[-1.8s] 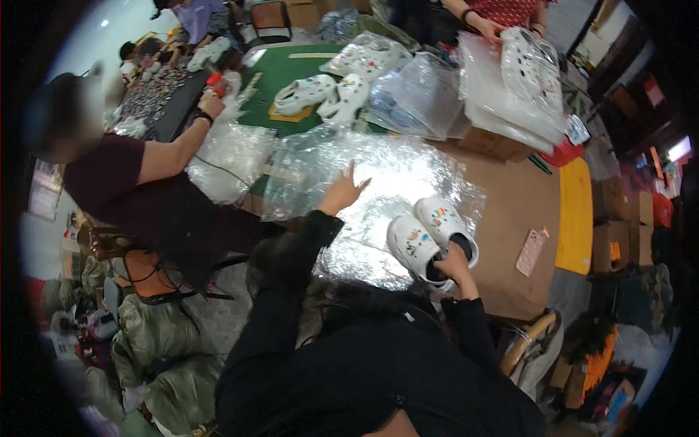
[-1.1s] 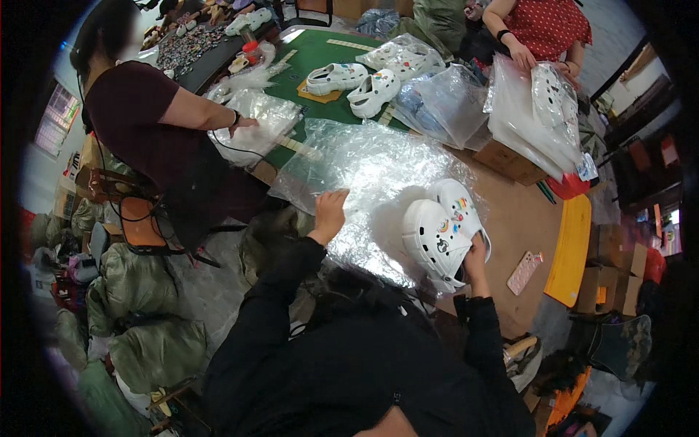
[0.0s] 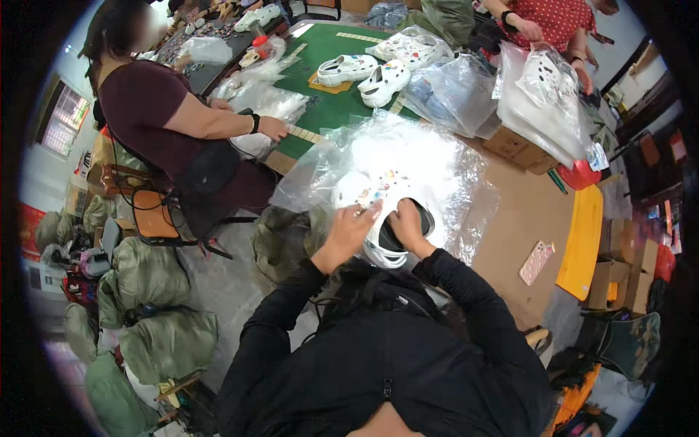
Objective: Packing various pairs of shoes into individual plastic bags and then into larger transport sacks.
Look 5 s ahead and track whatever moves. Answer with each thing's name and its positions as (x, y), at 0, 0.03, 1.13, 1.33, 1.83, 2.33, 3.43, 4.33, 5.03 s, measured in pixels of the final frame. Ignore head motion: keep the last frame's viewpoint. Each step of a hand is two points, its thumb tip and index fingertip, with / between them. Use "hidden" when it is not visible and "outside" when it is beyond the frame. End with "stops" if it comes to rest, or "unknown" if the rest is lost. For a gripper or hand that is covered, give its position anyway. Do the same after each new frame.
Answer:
pair of white clogs with charms: (384, 210) (384, 209) (409, 185) (411, 199) (422, 174) (425, 178) (437, 176) (437, 185) (439, 184)
clear plastic shoe bag: (339, 177) (340, 176) (380, 158) (377, 159) (403, 152) (416, 159) (426, 173) (433, 187) (433, 190)
left hand: (362, 227)/(375, 210) (364, 228)/(377, 212) (378, 208)/(397, 191) (393, 203)/(412, 190) (392, 221)/(396, 188) (363, 204)/(362, 178) (392, 237)/(403, 240) (458, 214)/(455, 216) (464, 219)/(466, 219)
right hand: (394, 213)/(398, 213) (394, 213)/(398, 213) (421, 203)/(423, 204) (417, 213)/(421, 215) (434, 198)/(433, 199) (436, 200)/(436, 201) (455, 180)/(450, 190) (455, 230)/(479, 183) (464, 239)/(483, 194)

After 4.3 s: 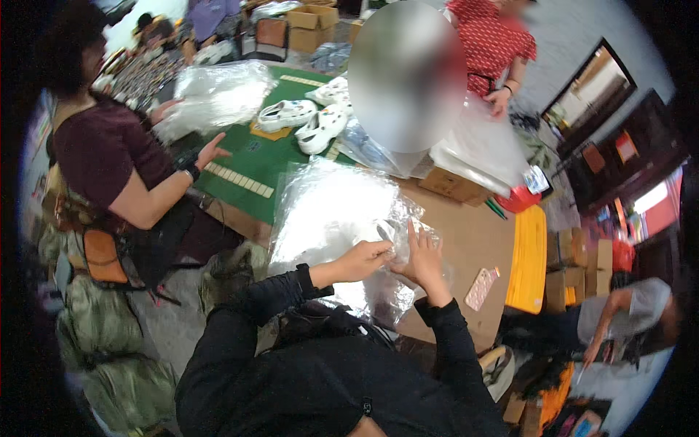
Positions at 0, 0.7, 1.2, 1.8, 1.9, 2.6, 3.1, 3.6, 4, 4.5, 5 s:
pair of white clogs with charms: (366, 232) (368, 232) (364, 229) (446, 238) (472, 234) (482, 266) (501, 268) (542, 297) (539, 326) (553, 306) (487, 233)
clear plastic shoe bag: (366, 232) (366, 234) (363, 236) (447, 243) (469, 242) (479, 271) (496, 272) (539, 297) (538, 324) (553, 301) (485, 233)
stack of clear plastic bags: (216, 96) (216, 96) (216, 96) (216, 96) (322, 203) (334, 211) (340, 224) (354, 232) (354, 232) (354, 232) (334, 241)
flat clear plastic bag: hidden hidden hidden hidden hidden (414, 256) (414, 256) (414, 256) (407, 275) (365, 250) hidden
left hand: (391, 256)/(388, 258) (396, 261)/(399, 260) (325, 248)/(319, 224) (325, 204)/(315, 192) (313, 201)/(291, 182) (301, 197)/(290, 188) (303, 207)/(300, 191) (388, 271)/(395, 254) (393, 277)/(391, 268) (332, 244)/(341, 237) (289, 263)/(288, 244)
right hand: (392, 270)/(411, 223) (402, 277)/(416, 233) (435, 262)/(425, 260) (510, 265)/(514, 259) (510, 272)/(524, 269) (507, 308)/(528, 310) (514, 316)/(530, 318) (514, 332)/(531, 332) (520, 337)/(536, 337) (511, 312)/(525, 308) (484, 282)/(495, 273)

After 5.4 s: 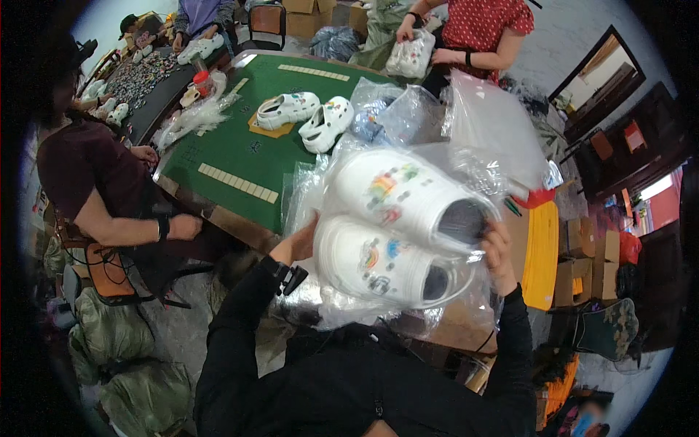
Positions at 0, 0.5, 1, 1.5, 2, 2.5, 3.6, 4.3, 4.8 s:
pair of white clogs with charms: (399, 227) (331, 217) (327, 182) (323, 107) (298, 109) (317, 102) (333, 68) stops
clear plastic shoe bag: (399, 227) (338, 206) (326, 172) (325, 98) (302, 104) (320, 99) (333, 69) stops
stack of clear plastic bags: (317, 219) (317, 219) (317, 219) (317, 219) (317, 219) (317, 219) (367, 257) (336, 233) (336, 233)
crumpled translucent plastic bag: (392, 186) (392, 186) (392, 186) (392, 186) (392, 186) (392, 186) (459, 212) (398, 179) (388, 96)
left hand: (320, 209)/(341, 221) (255, 206)/(284, 193) (256, 176)/(277, 165) (276, 143)/(270, 136) (271, 246)/(281, 236) (335, 313)/(348, 301) (292, 242)/(290, 221) (326, 285)/(336, 261) (321, 286)/(333, 262)
right hand: (475, 243)/(482, 241) (368, 142)/(383, 117) (346, 170)/(377, 151) (347, 86)/(335, 87) (321, 87)/(349, 100) (343, 90)/(367, 101) (459, 258)/(451, 254) (375, 207)/(394, 173) (428, 114)/(427, 95)

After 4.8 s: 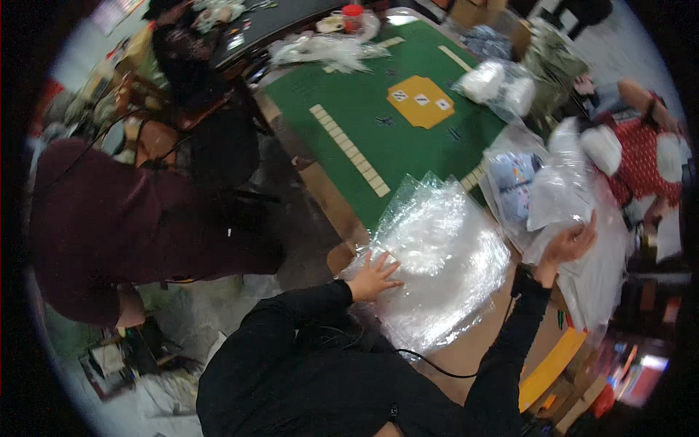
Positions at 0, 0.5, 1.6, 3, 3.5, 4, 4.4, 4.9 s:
crumpled translucent plastic bag: (562, 191) (529, 208) (537, 237) stops
left hand: (376, 295)/(401, 282) (382, 293)/(400, 275) (373, 285)/(383, 263) outside outside outside outside outside
right hand: (574, 224)/(586, 209) (523, 231)/(522, 229) (424, 326)/(449, 311) (382, 305)/(392, 284) (390, 312)/(396, 292) (423, 330)/(422, 313) (402, 333)/(398, 317) (389, 324)/(381, 312)

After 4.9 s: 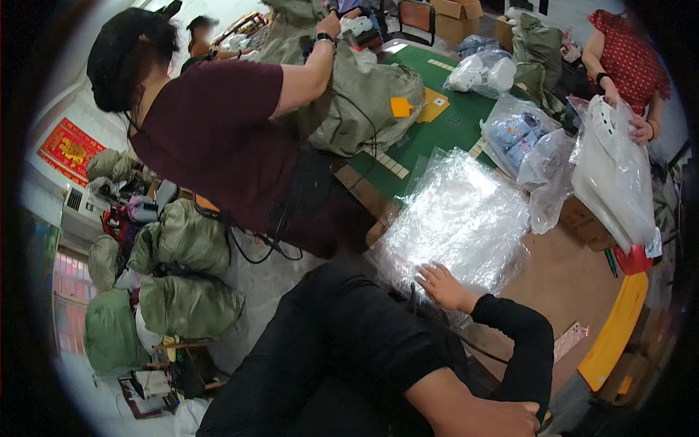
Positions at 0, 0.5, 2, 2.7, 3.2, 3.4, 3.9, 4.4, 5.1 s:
left hand: outside outside (418, 283)/(432, 266) (417, 279)/(430, 265) (417, 279)/(430, 266) (416, 280)/(430, 267) (417, 279)/(430, 267) (415, 280)/(429, 266) (426, 252)/(432, 237)
right hand: (430, 291)/(420, 278) (432, 294)/(421, 282) (440, 273)/(445, 259) stops

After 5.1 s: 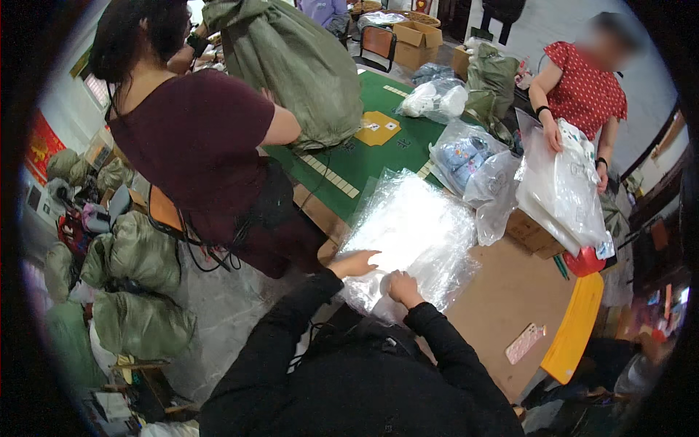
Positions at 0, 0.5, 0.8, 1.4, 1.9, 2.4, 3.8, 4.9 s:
left hand: (377, 267)/(382, 252) (334, 248)/(340, 240) (324, 247)/(331, 235) (331, 258)/(339, 249) (341, 268)/(350, 257) (346, 274)/(355, 261) (330, 255)/(339, 243) (264, 250)/(268, 226)
right hand: (391, 286)/(394, 272) (382, 232)/(388, 208) (345, 154)/(355, 137) (319, 143)/(329, 132) (338, 145)/(346, 131) (346, 149)/(355, 130) (316, 136)/(325, 119) (335, 200)/(338, 180)

